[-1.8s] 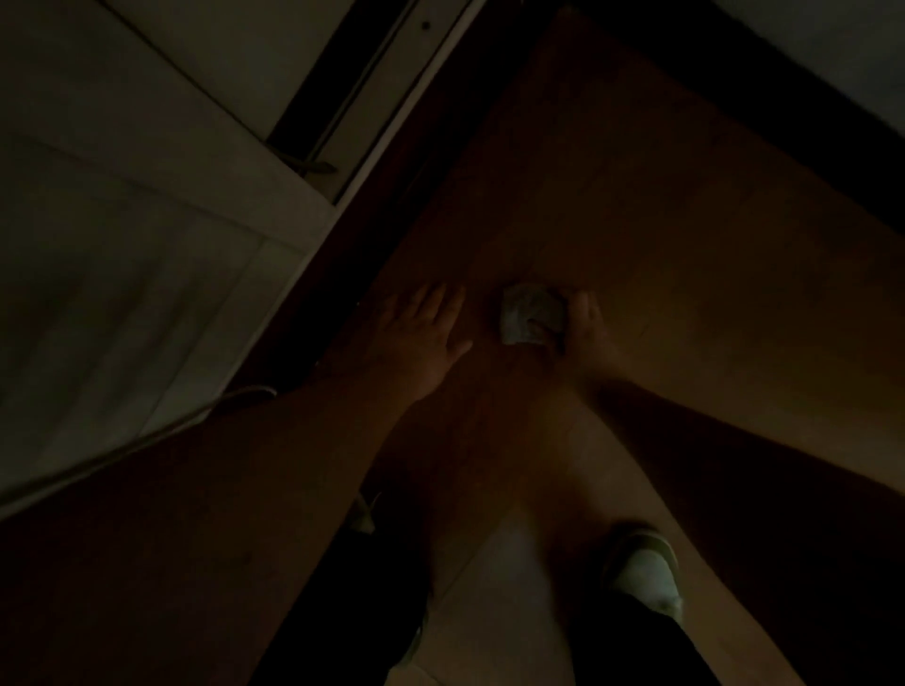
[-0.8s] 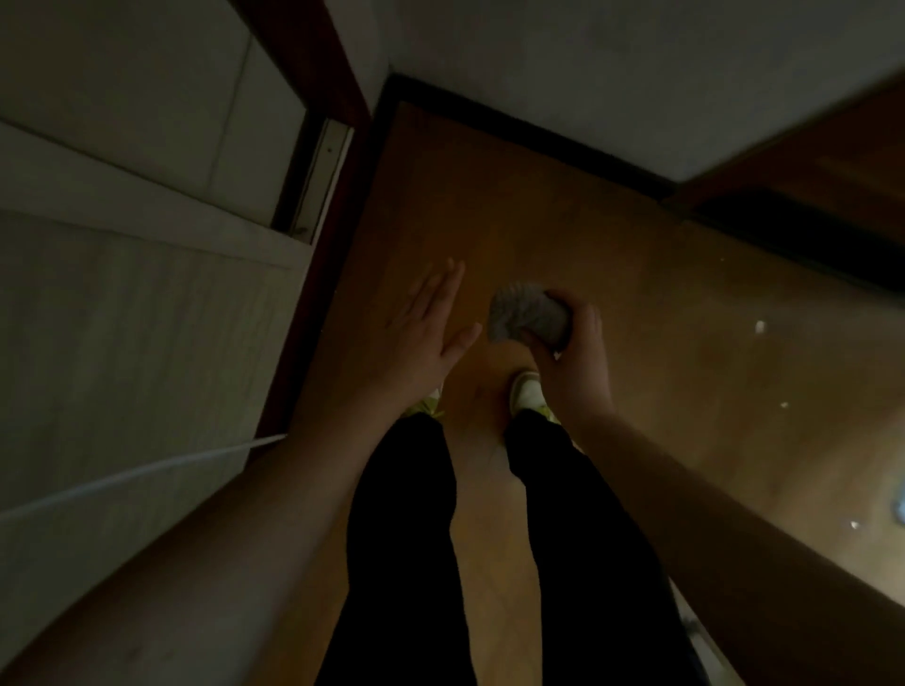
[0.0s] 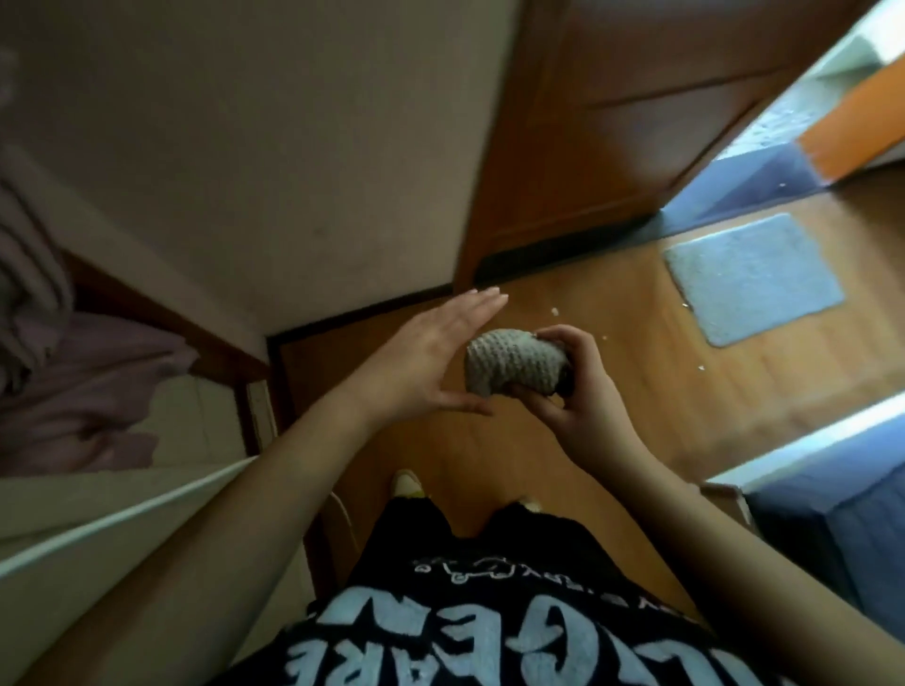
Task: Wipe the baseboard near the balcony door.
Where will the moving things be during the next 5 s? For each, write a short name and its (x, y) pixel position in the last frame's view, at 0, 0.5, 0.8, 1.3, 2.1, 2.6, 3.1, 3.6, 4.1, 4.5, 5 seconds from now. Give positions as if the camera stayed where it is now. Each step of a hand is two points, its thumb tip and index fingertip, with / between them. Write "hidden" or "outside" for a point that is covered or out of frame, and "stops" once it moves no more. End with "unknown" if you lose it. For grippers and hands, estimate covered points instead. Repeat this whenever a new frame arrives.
gray textured cleaning cloth: (518, 364) (896, 500) outside outside outside outside outside outside outside outside outside
left hand: (497, 409)/(504, 294) (826, 499)/(865, 446) outside outside outside outside outside outside outside outside outside
right hand: (511, 394)/(538, 337) outside outside outside outside outside outside outside outside outside outside

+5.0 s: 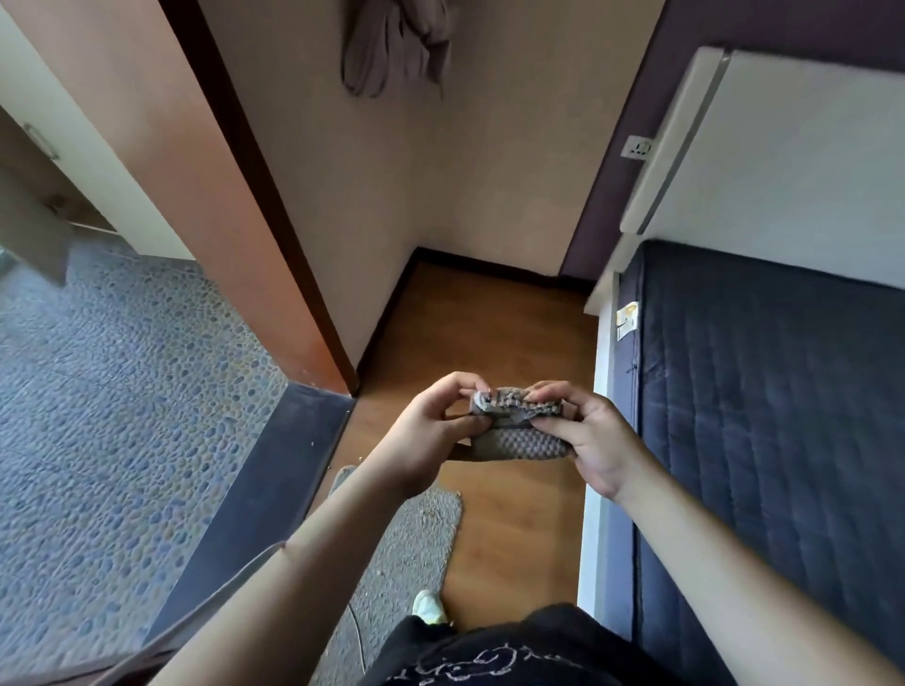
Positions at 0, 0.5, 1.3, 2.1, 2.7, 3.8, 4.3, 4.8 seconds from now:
gray textured cleaning cloth: (518, 424) (578, 318) (546, 207) (535, 129) (541, 114) (457, 104) (456, 109) (461, 143)
left hand: (487, 424)/(491, 400) (531, 326)/(562, 308) (533, 206)/(525, 200) (532, 126)/(515, 140) (536, 123)/(519, 123) (436, 110)/(424, 112) (418, 111)/(410, 114) (444, 178)/(433, 177)
right hand: (528, 424)/(530, 406) (594, 296)/(565, 296) (551, 194)/(540, 194) (536, 134)/(531, 120) (548, 113)/(533, 106) (458, 115)/(453, 100) (457, 116)/(454, 109) (462, 149)/(461, 142)

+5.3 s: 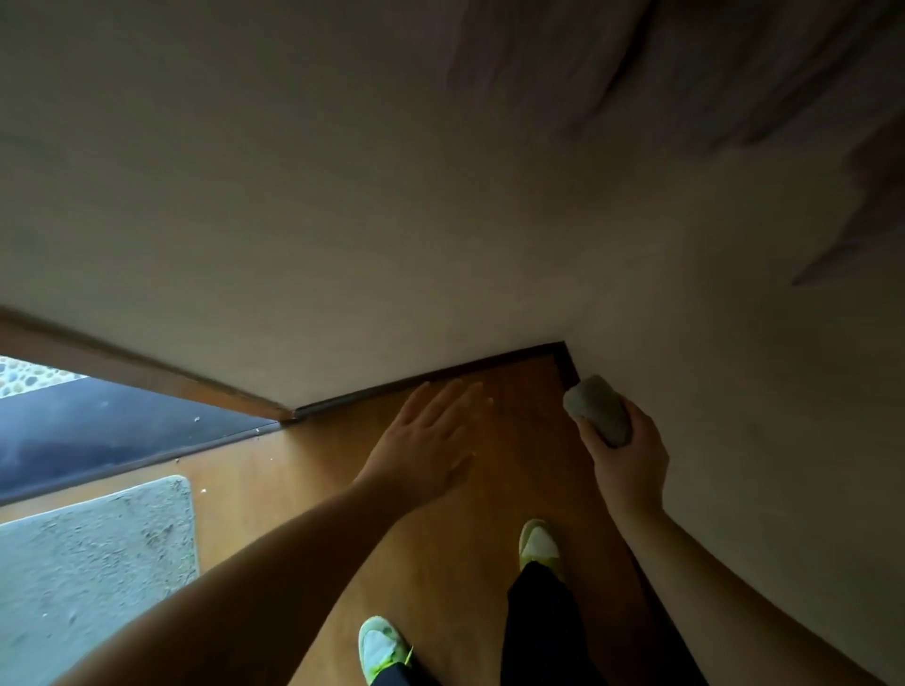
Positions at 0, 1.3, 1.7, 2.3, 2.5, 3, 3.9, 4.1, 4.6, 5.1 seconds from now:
gray textured cleaning cloth: (597, 409) (551, 359) (544, 361) (501, 375) (533, 365) (546, 359) (476, 380) (517, 372) (488, 373) (456, 380)
left hand: (473, 454)/(483, 397) (468, 443)/(463, 399) (465, 450)/(463, 401) (464, 449)/(462, 401) (463, 449)/(461, 402) (464, 449)/(461, 402) (465, 448)/(463, 401) (465, 448)/(464, 402) (416, 447)/(403, 417) (398, 466)/(379, 429)
right hand: (579, 418)/(604, 399) (545, 365)/(567, 358) (539, 366)/(561, 361) (498, 383)/(510, 371) (529, 373)/(545, 359) (539, 360)/(560, 355) (470, 386)/(484, 370) (509, 378)/(527, 364) (482, 381)/(499, 374) (446, 391)/(462, 384)

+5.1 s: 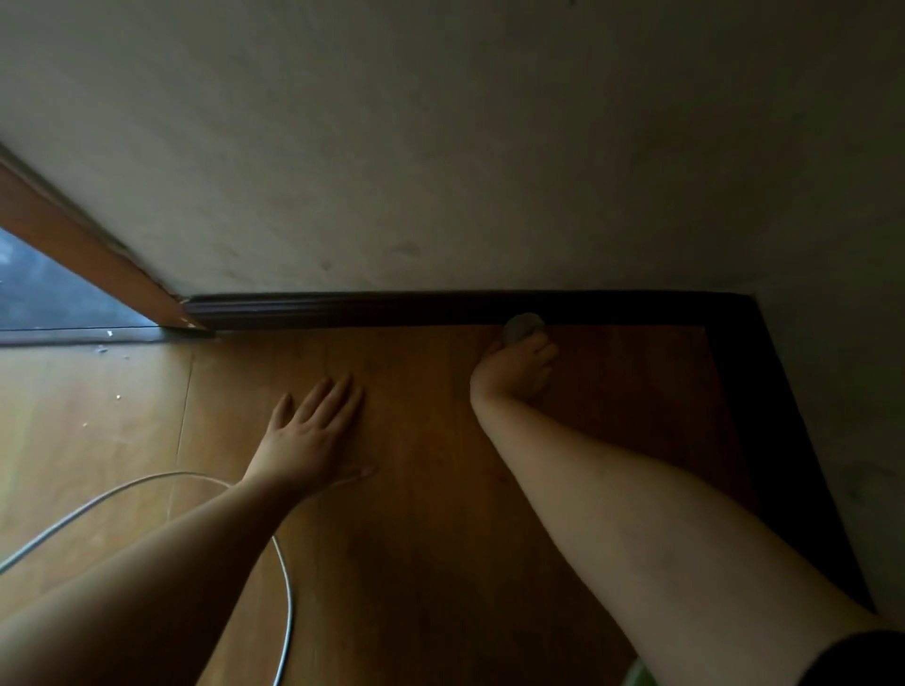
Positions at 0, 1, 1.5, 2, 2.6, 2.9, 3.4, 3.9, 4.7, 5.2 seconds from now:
gray textured cleaning cloth: (523, 328) (441, 332) (416, 333) (436, 338) (288, 344) (214, 345) (221, 332) (377, 325) (722, 339) (719, 317)
left hand: (377, 468)/(356, 385) (338, 479)/(306, 383) (304, 485)/(249, 390) (306, 482)/(250, 389) (262, 501)/(210, 418) (253, 519)/(197, 426) (252, 491)/(204, 415) (382, 448)/(357, 364) (503, 461)/(508, 369) (505, 458)/(510, 367)
right hand: (501, 343)/(533, 339) (426, 341)/(456, 323) (394, 357)/(423, 325) (425, 349)/(462, 329) (286, 361)/(319, 328) (210, 353)/(241, 328) (215, 345)/(247, 323) (371, 330)/(393, 315) (709, 344)/(745, 343) (715, 324)/(721, 324)

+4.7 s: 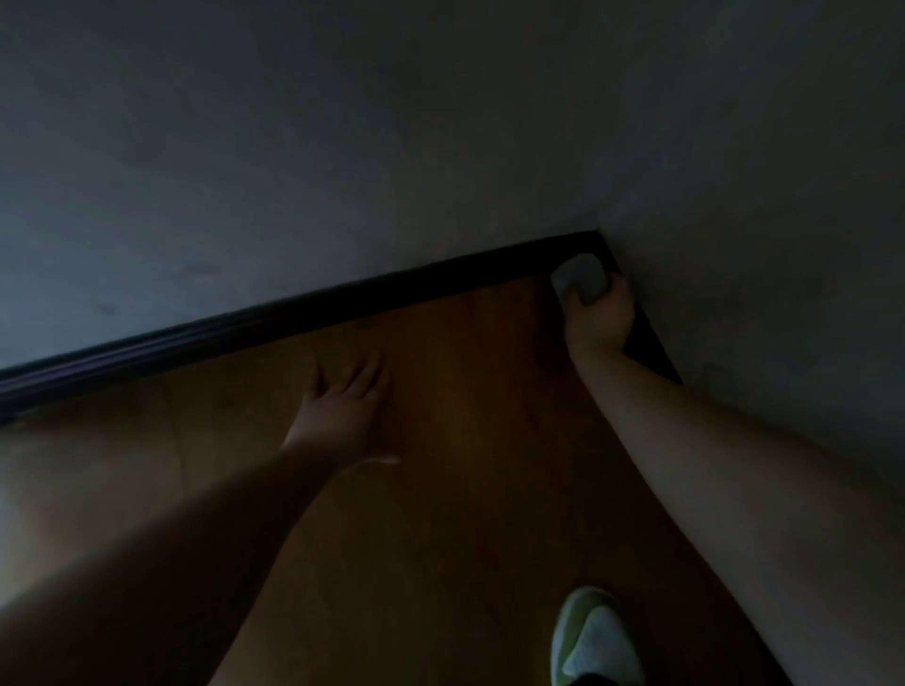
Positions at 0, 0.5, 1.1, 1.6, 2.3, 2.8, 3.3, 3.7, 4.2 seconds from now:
gray textured cleaning cloth: (580, 279) (573, 258) (504, 290) (465, 282) (425, 298) (319, 322) (280, 345) (209, 364) (17, 413)
left hand: (401, 456)/(386, 361) (402, 453)/(387, 358) (401, 453)/(387, 358) (336, 459)/(313, 371) (307, 480)/(263, 390) (235, 517)/(180, 421) (231, 528)/(177, 427) (186, 553)/(115, 465) (132, 621)/(49, 514)
right hand: (569, 287)/(601, 277) (570, 266)/(577, 264) (495, 296)/(517, 279) (457, 289)/(485, 272) (416, 307)/(444, 281) (305, 329)/(340, 311) (265, 363)/(295, 325) (191, 380)/(222, 344) outside/(45, 392)

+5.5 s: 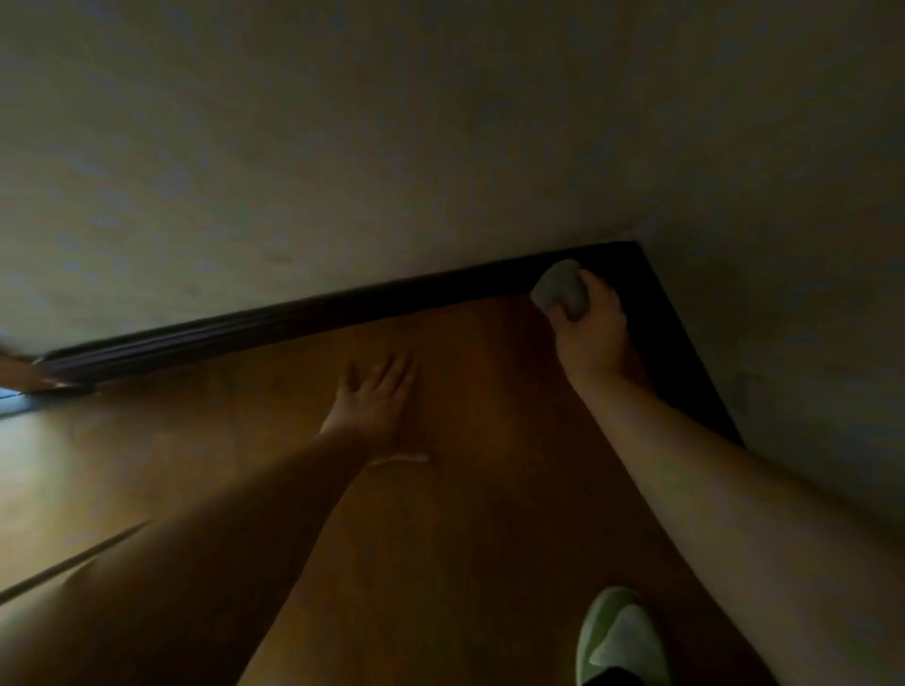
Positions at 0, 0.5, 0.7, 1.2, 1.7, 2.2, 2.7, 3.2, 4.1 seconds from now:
gray textured cleaning cloth: (560, 289) (633, 248) (627, 248) (520, 272) (565, 262) (423, 294) (453, 289) (369, 302) (289, 327)
left hand: (432, 452)/(413, 357) (435, 455)/(419, 355) (436, 456)/(419, 356) (437, 457)/(421, 356) (411, 430)/(381, 362) (349, 453)/(315, 379) (341, 467)/(300, 381) (308, 473)/(271, 391) (217, 556)/(138, 478)
right hand: (551, 302)/(579, 270) (626, 255)/(647, 240) (629, 253)/(635, 247) (513, 280)/(529, 248) (560, 271)/(569, 248) (414, 305)/(426, 271) (446, 301)/(465, 266) (356, 318)/(377, 285) (281, 347)/(292, 301)

